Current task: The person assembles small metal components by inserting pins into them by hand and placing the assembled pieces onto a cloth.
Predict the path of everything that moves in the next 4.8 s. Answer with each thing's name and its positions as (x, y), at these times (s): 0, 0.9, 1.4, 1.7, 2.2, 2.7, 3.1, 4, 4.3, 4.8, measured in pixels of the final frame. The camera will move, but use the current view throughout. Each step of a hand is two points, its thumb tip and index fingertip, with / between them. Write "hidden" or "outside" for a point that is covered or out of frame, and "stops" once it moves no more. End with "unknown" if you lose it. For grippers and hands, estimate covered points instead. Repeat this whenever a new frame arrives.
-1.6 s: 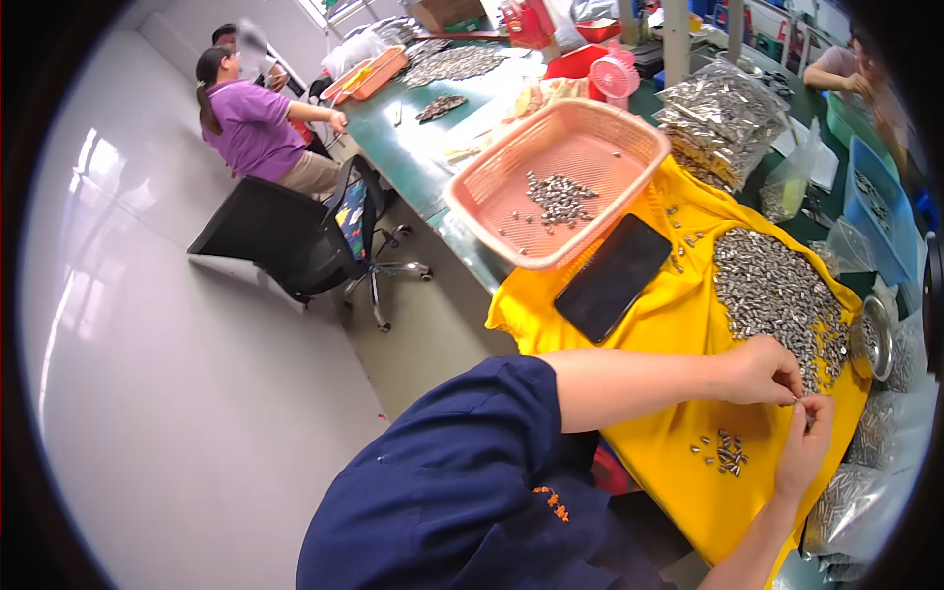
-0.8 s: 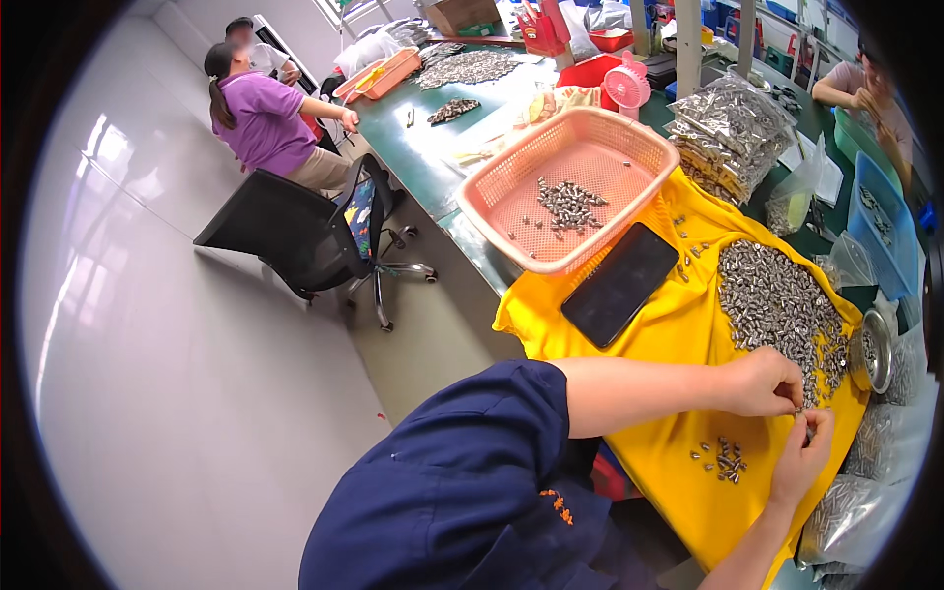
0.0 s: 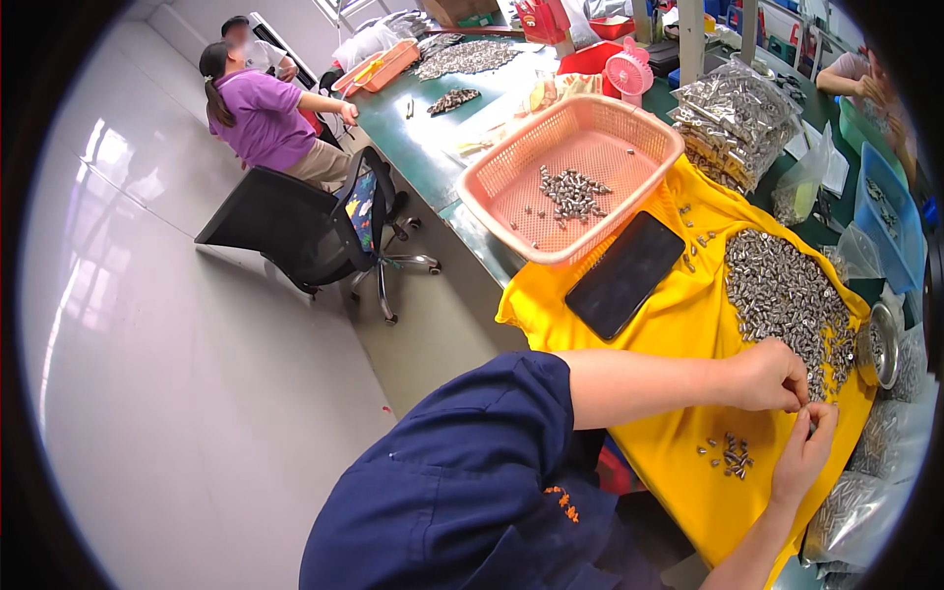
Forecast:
small bullet-shaped metal component: (802, 409) hidden hidden hidden (798, 396) (792, 397) (790, 375) hidden hidden hidden
left hand: (791, 409)/(796, 403) (791, 394)/(798, 389) (794, 387)/(800, 384) (801, 396)/(808, 391) (789, 391)/(798, 384) (785, 395)/(791, 386) (788, 368)/(794, 360) (763, 370)/(762, 366) (782, 375)/(784, 371) (796, 397)/(800, 390)

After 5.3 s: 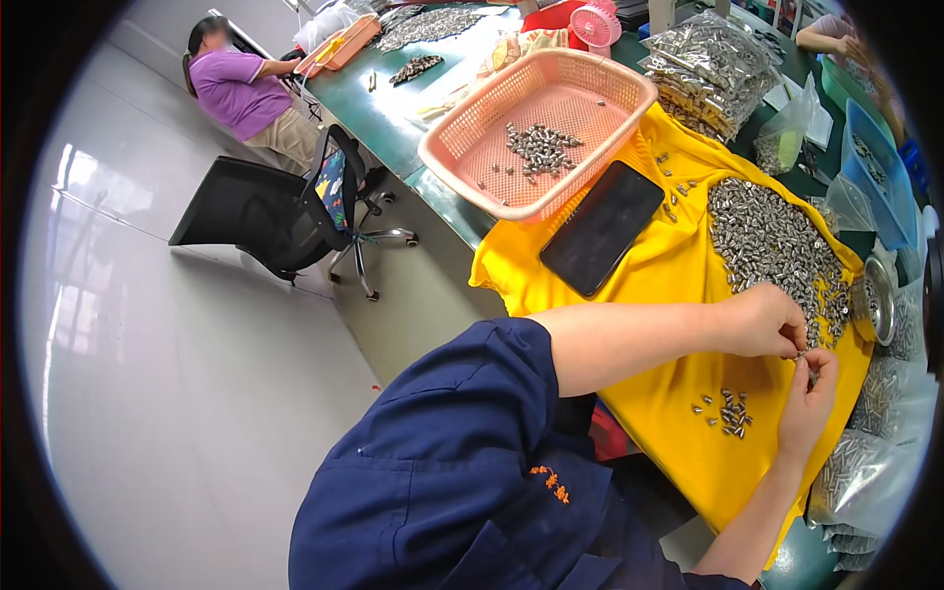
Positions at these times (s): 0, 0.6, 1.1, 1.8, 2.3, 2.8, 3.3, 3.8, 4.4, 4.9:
left hand: (788, 356)/(793, 347) (788, 356)/(793, 350) (781, 333)/(786, 327) (789, 328)/(795, 326) (787, 343)/(792, 338) (790, 338)/(796, 334) (788, 339)/(792, 334) (785, 336)/(794, 329) (787, 346)/(793, 338) (785, 346)/(791, 341)

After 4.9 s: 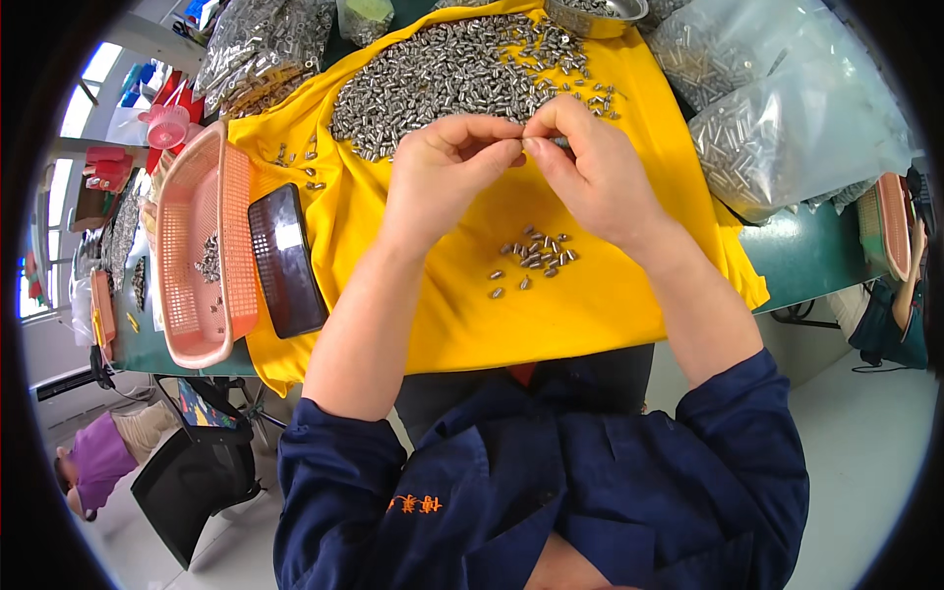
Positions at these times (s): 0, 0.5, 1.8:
small bullet-shaped metal component: (521, 143) (557, 237) (570, 230)
left hand: (510, 148)/(514, 134) (526, 230)/(537, 219) (511, 139)/(515, 132)
right hand: (537, 144)/(542, 140) (575, 90)/(580, 87) (567, 104)/(566, 102)

